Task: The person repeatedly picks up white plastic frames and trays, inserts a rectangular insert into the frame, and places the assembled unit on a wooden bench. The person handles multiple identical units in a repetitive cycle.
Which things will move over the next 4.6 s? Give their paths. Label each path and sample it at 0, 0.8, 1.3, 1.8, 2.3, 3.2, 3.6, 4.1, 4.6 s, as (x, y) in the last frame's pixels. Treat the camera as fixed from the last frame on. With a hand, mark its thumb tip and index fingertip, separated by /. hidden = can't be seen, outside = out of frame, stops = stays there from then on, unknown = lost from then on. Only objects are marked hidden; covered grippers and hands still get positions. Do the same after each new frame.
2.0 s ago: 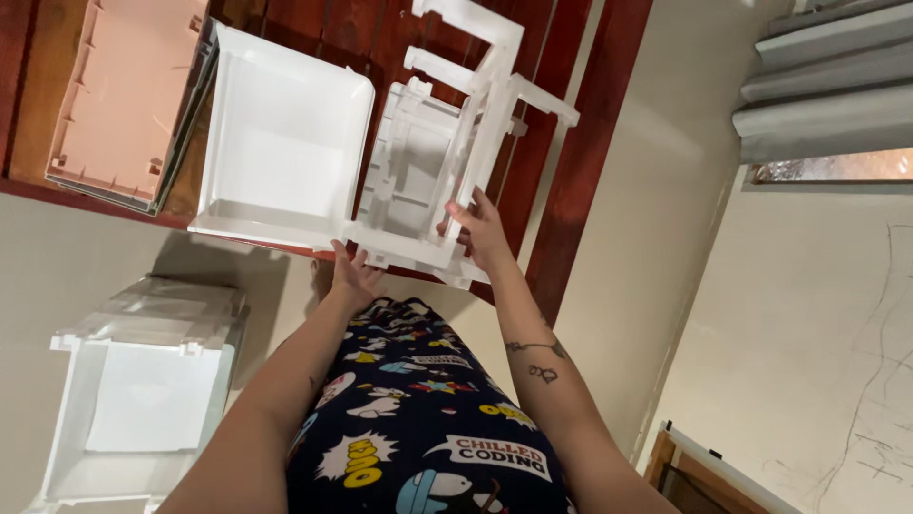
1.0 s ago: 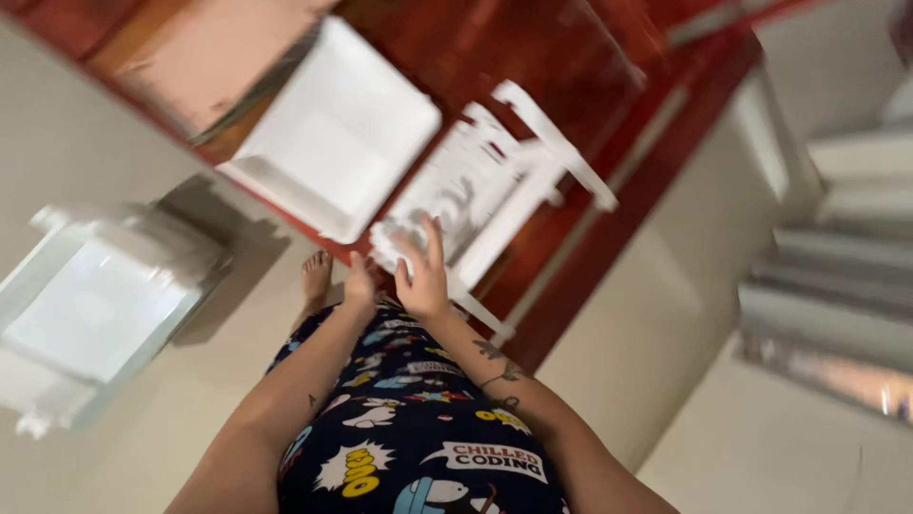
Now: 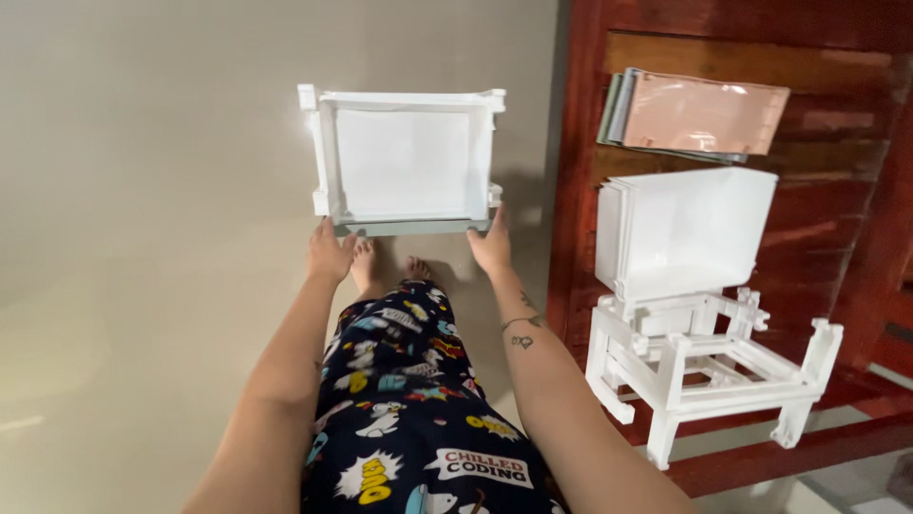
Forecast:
white plastic drawer tray: (407, 160) (406, 178) (410, 190) (410, 200) (411, 225) (418, 252) (428, 277) (520, 308) outside
green drawer front panel: (411, 227) (411, 240) (416, 254) (411, 262) (412, 291) (416, 317) (413, 354) (404, 380) outside
left hand: (354, 232)/(328, 214) (358, 229)/(327, 201) (349, 211)/(324, 196) (356, 212)/(322, 195) (343, 214)/(322, 199) (353, 238)/(340, 206) (340, 259)/(330, 228) (458, 448)/(467, 398) outside/(468, 432)
right hand: (469, 231)/(506, 203) (464, 220)/(508, 191) (485, 209)/(506, 191) (465, 226)/(497, 193) (487, 246)/(502, 209) (493, 271)/(494, 251) (517, 269)/(519, 270) (607, 330)/(636, 286) outside

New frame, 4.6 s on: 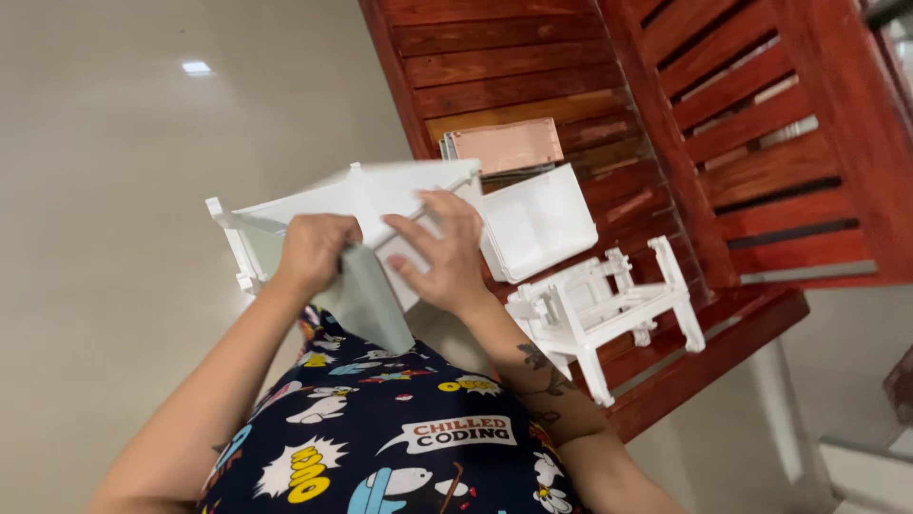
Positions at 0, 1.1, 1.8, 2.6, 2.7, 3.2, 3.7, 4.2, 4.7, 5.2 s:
white plastic drawer tray: (378, 221) (426, 303) (368, 234) (306, 206) (305, 213) (315, 210) (274, 315) (275, 330) (271, 320) (279, 338)
green drawer front panel: (357, 293) (318, 354) (310, 295) (293, 277) (297, 281) (363, 277) (388, 335) (401, 342) stops
left hand: (348, 228)/(354, 243) (254, 271)/(308, 309) (262, 231)/(290, 231) (177, 226)/(169, 224) (220, 239)/(196, 235) (341, 234)/(327, 196) (375, 247)/(357, 270) (378, 261)/(362, 254) (363, 258)/(353, 252) (362, 298)/(356, 279)
right hand: (399, 260)/(401, 227) (313, 334)/(328, 301) (355, 315)/(383, 278) (422, 286)/(414, 235) (427, 283)/(404, 247) (379, 242)/(380, 256) (387, 285)/(389, 282) (400, 287)/(390, 295) (400, 286)/(389, 281) (386, 294)/(396, 301)

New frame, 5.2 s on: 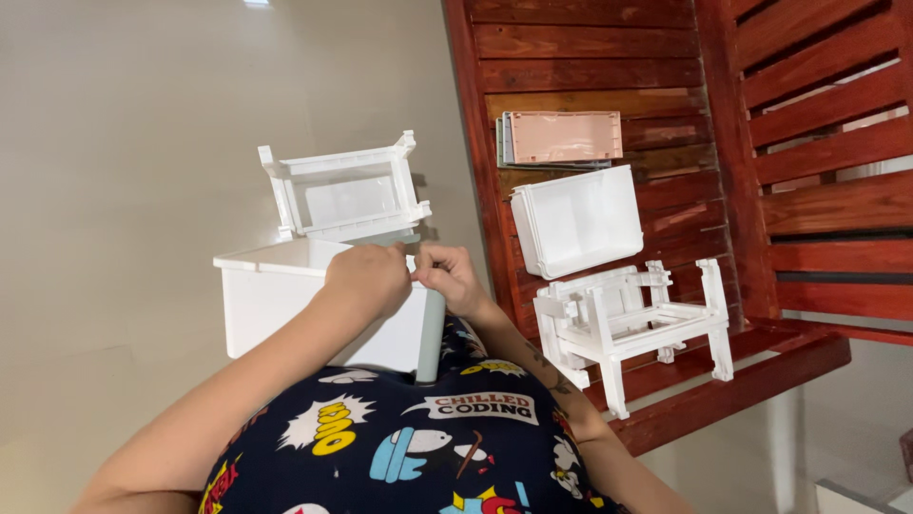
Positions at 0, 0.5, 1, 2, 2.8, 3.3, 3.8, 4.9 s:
white plastic drawer tray: (314, 300) (320, 303) (321, 307) (392, 252) (457, 265) (445, 287) (459, 290) (428, 285)
green drawer front panel: (431, 331) (429, 326) (440, 333) (439, 185) (426, 183) (358, 261) (372, 267) (413, 211)
left hand: (399, 274)/(395, 253) (411, 256)/(401, 256) (441, 350)/(397, 293) (431, 232)/(416, 216) (396, 226)/(390, 233) (379, 215)/(381, 205) (371, 211)/(392, 224) (367, 236)/(360, 212)
right hand: (424, 274)/(433, 283) (420, 268)/(414, 268) (434, 279)/(437, 284) (477, 200)/(493, 170) (418, 254)/(467, 184) (387, 322)/(385, 248) (376, 318)/(393, 232) (408, 258)/(459, 197)

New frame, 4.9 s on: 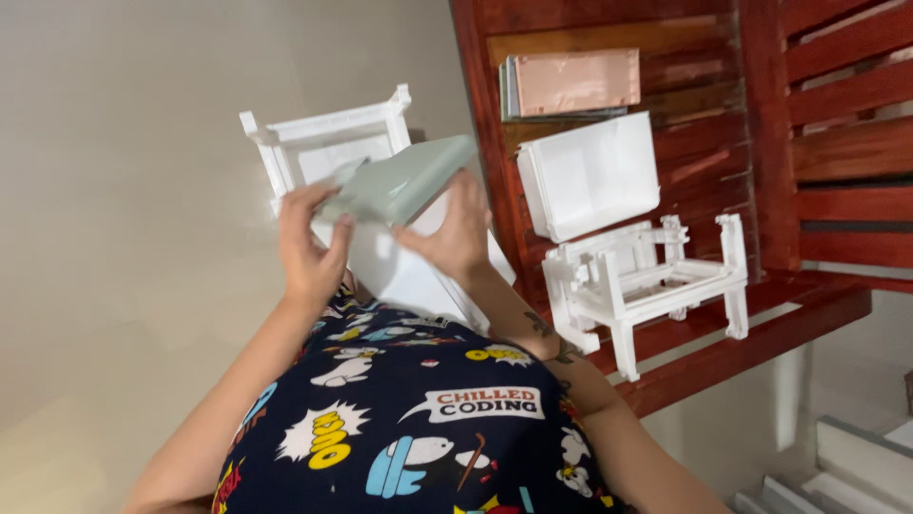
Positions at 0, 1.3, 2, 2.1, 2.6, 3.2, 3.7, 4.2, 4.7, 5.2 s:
white plastic drawer tray: (421, 264) (316, 287) (326, 301) (330, 288) (330, 277) (352, 181) (377, 165) (343, 164) (319, 141) (370, 151)
green drawer front panel: (399, 183) (468, 303) (478, 308) (468, 289) (466, 276) (453, 271) (467, 249) (489, 216) (458, 244) (462, 239)
left hand: (349, 216)/(339, 187) (445, 267)/(410, 250) (432, 278)/(402, 269) (439, 283)/(406, 276) (414, 233)/(380, 226) (405, 240)/(376, 198) (394, 247)/(395, 203) (348, 254)/(325, 230) (351, 144)/(353, 161) (379, 235)/(375, 199)
right hand: (398, 234)/(451, 164) (500, 222)/(457, 233) (518, 241)/(496, 260) (513, 244)/(490, 265) (472, 205)/(455, 219) (488, 212)/(464, 201) (414, 241)/(427, 250) (397, 243)/(422, 251) (354, 265)/(386, 242) (430, 202)/(439, 216)

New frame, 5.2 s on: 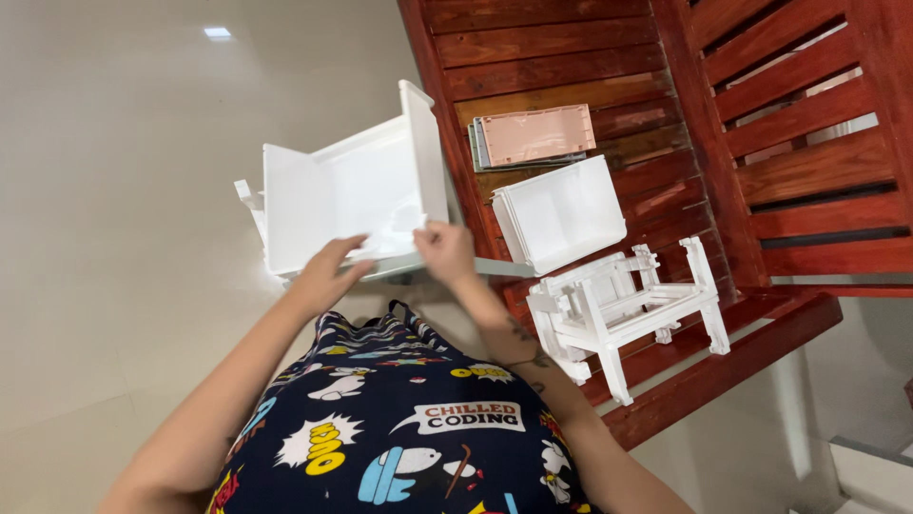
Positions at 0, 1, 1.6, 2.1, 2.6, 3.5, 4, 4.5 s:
white plastic drawer tray: (357, 193) (387, 240) (347, 209) (416, 147) (547, 181) (544, 200) (546, 193) (560, 192)
green drawer front panel: (449, 266) (428, 283) (370, 281) (348, 248) (449, 154) (493, 123) (505, 111) (514, 143)
left hand: (370, 268)/(364, 236) (369, 269)/(363, 254) (357, 298)/(342, 295) (296, 240)/(290, 259) (391, 180)/(391, 189) (444, 146)/(440, 157) (445, 134)/(448, 151) (461, 139)/(443, 131)
right hand: (416, 234)/(425, 247) (389, 256)/(397, 253) (389, 225)/(389, 234) (478, 211)/(501, 192) (548, 242)/(558, 239) (553, 252)/(567, 252) (542, 223)/(569, 232) (510, 176)/(507, 174)

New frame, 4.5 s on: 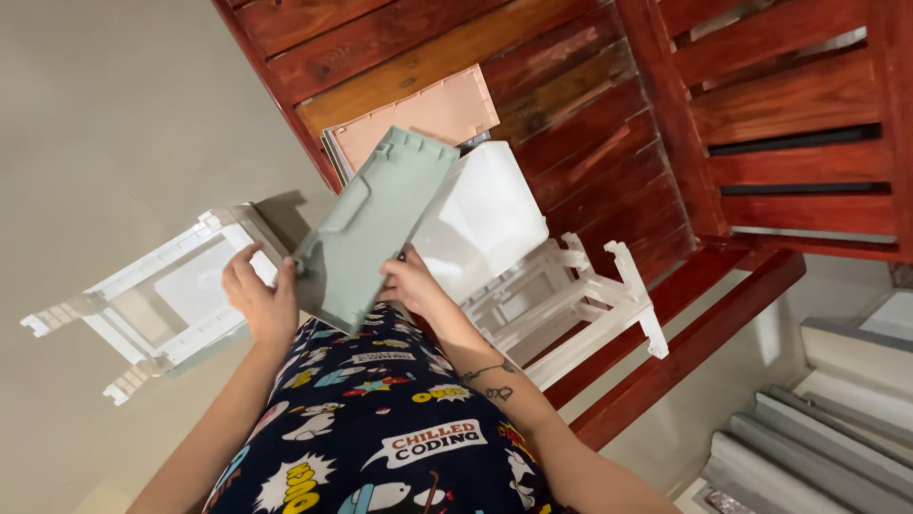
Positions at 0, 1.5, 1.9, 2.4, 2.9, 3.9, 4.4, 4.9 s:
green drawer front panel: (374, 228) (419, 151) (433, 132) (430, 127) (435, 140) stops
white drawer with green front: (188, 290) (188, 290) (188, 290) (188, 290) (188, 290) (188, 290) (246, 296) (241, 277)
left hand: (285, 264)/(257, 255) (355, 238)/(355, 235) (362, 206)/(369, 206) (367, 212)/(375, 212) (334, 256)/(348, 250) (302, 333)/(285, 316) (322, 312)/(292, 289) (323, 314)/(295, 305)
right hand: (381, 269)/(387, 245) (419, 195)/(429, 178) (429, 167)/(439, 158) (437, 153)/(440, 150) (358, 227)/(352, 225) (328, 303)/(331, 292) (350, 278)/(347, 269) (344, 280)/(343, 265)

